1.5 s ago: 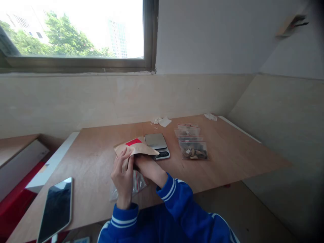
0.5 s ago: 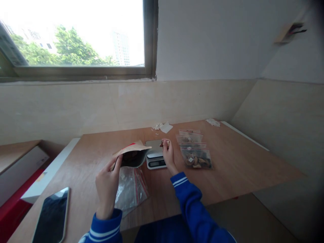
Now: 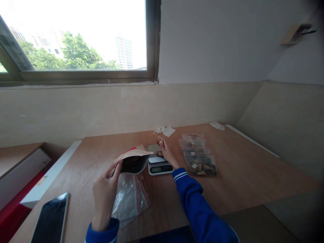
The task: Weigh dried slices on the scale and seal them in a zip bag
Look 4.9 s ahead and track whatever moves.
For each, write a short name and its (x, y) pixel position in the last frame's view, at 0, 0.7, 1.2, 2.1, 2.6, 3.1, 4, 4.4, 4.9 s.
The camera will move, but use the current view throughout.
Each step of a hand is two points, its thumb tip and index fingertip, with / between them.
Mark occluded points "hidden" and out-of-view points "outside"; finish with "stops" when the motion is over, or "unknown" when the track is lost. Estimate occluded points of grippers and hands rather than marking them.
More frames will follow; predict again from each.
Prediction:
left hand: (121, 163)/(120, 163) (123, 166)/(122, 164) (125, 168)/(124, 165) (125, 179)/(125, 178) (125, 182)/(127, 182) (126, 179)/(127, 179) (119, 151)/(119, 153) (117, 147)/(119, 149) (118, 149)/(120, 150)
right hand: (161, 143)/(159, 138) (162, 149)/(159, 145) (168, 156)/(160, 148) (138, 180)/(132, 175) unknown

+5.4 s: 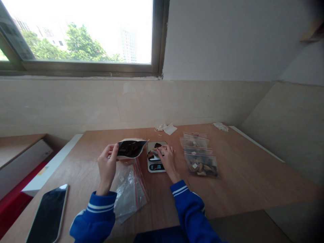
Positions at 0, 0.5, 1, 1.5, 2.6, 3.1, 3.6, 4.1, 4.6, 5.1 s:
kraft paper pouch with red label: (131, 150) (132, 151) (131, 151) (132, 152) (134, 152) (130, 156) (130, 156) (131, 153) (131, 150) (131, 147)
left hand: (118, 145)/(120, 147) (119, 147)/(120, 148) (119, 147)/(121, 149) (119, 148)/(121, 149) (124, 159)/(125, 161) (124, 169)/(125, 174) (125, 168)/(126, 174) (123, 164)/(123, 168) (125, 160)/(125, 162) (122, 155)/(121, 156)
right hand: (159, 150)/(158, 150) (159, 159)/(157, 156) (158, 165)/(158, 165) (155, 172)/(155, 167) (137, 169)/(130, 161) unknown

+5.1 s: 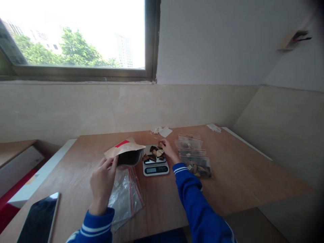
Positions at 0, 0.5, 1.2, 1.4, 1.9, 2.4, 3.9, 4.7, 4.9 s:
kraft paper pouch with red label: (126, 151) (125, 151) (127, 150) (126, 151) (122, 151) (120, 148) (118, 142) (117, 139) (117, 139)
clear zip bag with red strip: (125, 198) (125, 198) (125, 198) (125, 198) (125, 198) (125, 198) (120, 195) (125, 185) (125, 183)
left hand: (116, 159)/(116, 161) (116, 159)/(116, 161) (120, 158)/(120, 160) (119, 157)/(119, 161) (110, 145)/(108, 148) (106, 139)/(105, 141) (106, 146)/(102, 147) (133, 182)/(129, 189) (135, 181)/(129, 185)
right hand: (160, 142)/(160, 142) (168, 141)/(168, 143) (172, 150)/(174, 150) (171, 150)/(173, 150) (159, 145)/(159, 144) (150, 148)/(146, 146) (123, 215)/(121, 205) (130, 192)/(131, 180) (130, 187)/(133, 178)

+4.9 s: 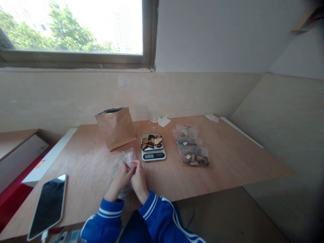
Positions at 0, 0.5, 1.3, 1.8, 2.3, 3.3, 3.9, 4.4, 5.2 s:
clear zip bag with red strip: (125, 167) (135, 159) (130, 152) (131, 153) (131, 154) (129, 155) (138, 159) stops
portion of dried slices: (152, 142) (152, 142) (152, 142) (152, 141) (148, 143) (151, 142) (151, 141) (140, 154) (139, 158)
left hand: (134, 165)/(129, 168) (129, 156)/(131, 164) (123, 143)/(127, 152) (126, 145)/(129, 153) unknown
right hand: (130, 170)/(132, 163) (143, 156)/(146, 154) (155, 144)/(154, 137) (157, 141)/(157, 140) (150, 132)/(145, 139) (154, 143)/(153, 140) (145, 144)/(144, 142) (140, 155)/(133, 153) (149, 136)/(147, 136)

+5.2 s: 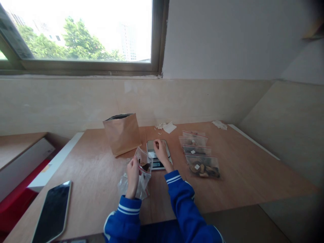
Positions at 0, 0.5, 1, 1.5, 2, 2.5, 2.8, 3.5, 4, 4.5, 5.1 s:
clear zip bag with red strip: (143, 169) (145, 171) (145, 169) (145, 166) (147, 169) (155, 172) (158, 172) (158, 175) stops
portion of dried slices: (145, 166) (146, 163) (147, 164) (147, 164) (149, 169) (156, 175) (159, 175) (159, 178) stops
right hand: (155, 143)/(153, 143) (141, 150)/(143, 150) (150, 153)/(148, 149) (150, 173)/(153, 157) (146, 177)/(149, 161) (163, 167)/(163, 156) (172, 162)/(166, 161) (173, 164)/(169, 164) (173, 164)/(171, 163) stops

